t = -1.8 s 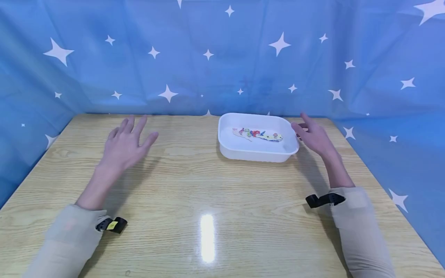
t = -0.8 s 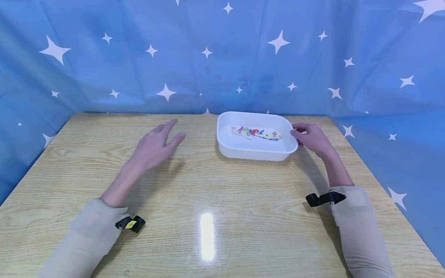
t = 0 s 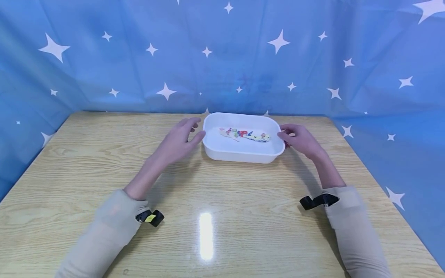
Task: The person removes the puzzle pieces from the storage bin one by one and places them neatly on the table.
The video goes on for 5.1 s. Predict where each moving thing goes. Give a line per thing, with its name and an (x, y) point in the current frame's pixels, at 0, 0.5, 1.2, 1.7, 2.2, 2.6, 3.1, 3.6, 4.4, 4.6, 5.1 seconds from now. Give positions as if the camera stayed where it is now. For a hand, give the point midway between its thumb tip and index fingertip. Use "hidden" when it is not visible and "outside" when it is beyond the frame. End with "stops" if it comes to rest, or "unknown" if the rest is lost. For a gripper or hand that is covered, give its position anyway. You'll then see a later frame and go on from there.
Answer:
white plastic storage bin: (243, 138) (239, 140) (235, 142) stops
pale yellow puzzle piece: hidden hidden hidden hidden hidden hidden hidden hidden (221, 127) (218, 126) (205, 123)
left hand: (208, 126) (219, 126) (227, 127) (225, 132) (222, 138) (224, 141) (228, 136) (231, 132) (231, 127) (228, 125) (215, 122)
right hand: (283, 132) (279, 133) (274, 135) stops

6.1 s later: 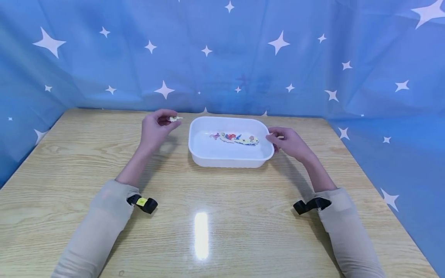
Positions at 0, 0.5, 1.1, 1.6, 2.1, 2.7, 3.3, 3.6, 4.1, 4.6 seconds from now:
pale yellow puzzle piece: (173, 119) (173, 126) (172, 136) stops
left hand: (184, 118) (183, 126) (180, 137) (179, 138) (178, 133) (182, 121) (196, 119) (206, 119) (219, 124) (228, 126)

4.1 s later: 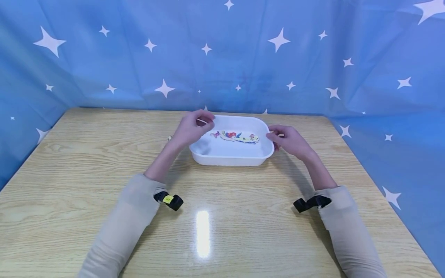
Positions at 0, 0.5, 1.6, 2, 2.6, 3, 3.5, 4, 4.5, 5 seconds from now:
purple curved puzzle piece: hidden hidden hidden hidden hidden (230, 133) (231, 127) (225, 125) (214, 120) (194, 118)
left hand: (219, 122) (228, 125) (225, 139) (226, 142) (230, 136) (231, 130) (230, 124) (223, 121) (210, 116) (190, 115)

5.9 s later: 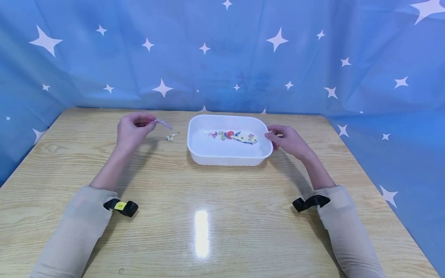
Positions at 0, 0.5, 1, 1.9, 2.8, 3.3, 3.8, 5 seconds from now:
purple curved puzzle piece: (163, 123) (158, 132) (153, 134) (155, 138) stops
left hand: (161, 121) (154, 129) (149, 131) (153, 133) (169, 124) (182, 120) (198, 123) (222, 126)

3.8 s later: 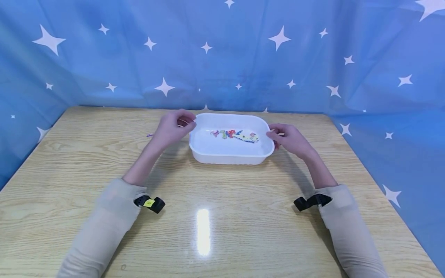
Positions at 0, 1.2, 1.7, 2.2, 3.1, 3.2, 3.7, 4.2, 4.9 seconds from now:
left hand: (200, 122) (224, 125) (222, 130) (222, 133) (222, 138) (222, 138) (228, 133) (227, 130) (211, 126)

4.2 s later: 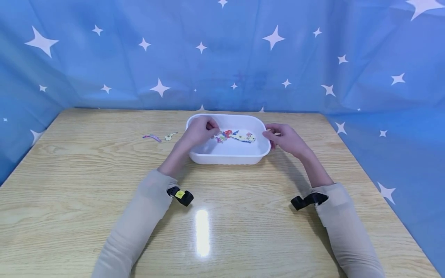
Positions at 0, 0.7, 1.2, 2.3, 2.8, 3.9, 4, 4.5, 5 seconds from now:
small whitish puzzle piece: hidden (204, 130) (186, 129) (143, 132) (139, 135) stops
left hand: (223, 130) (207, 126) (190, 125) (148, 131) (143, 135) (143, 132) (143, 130) (157, 124) (168, 122)

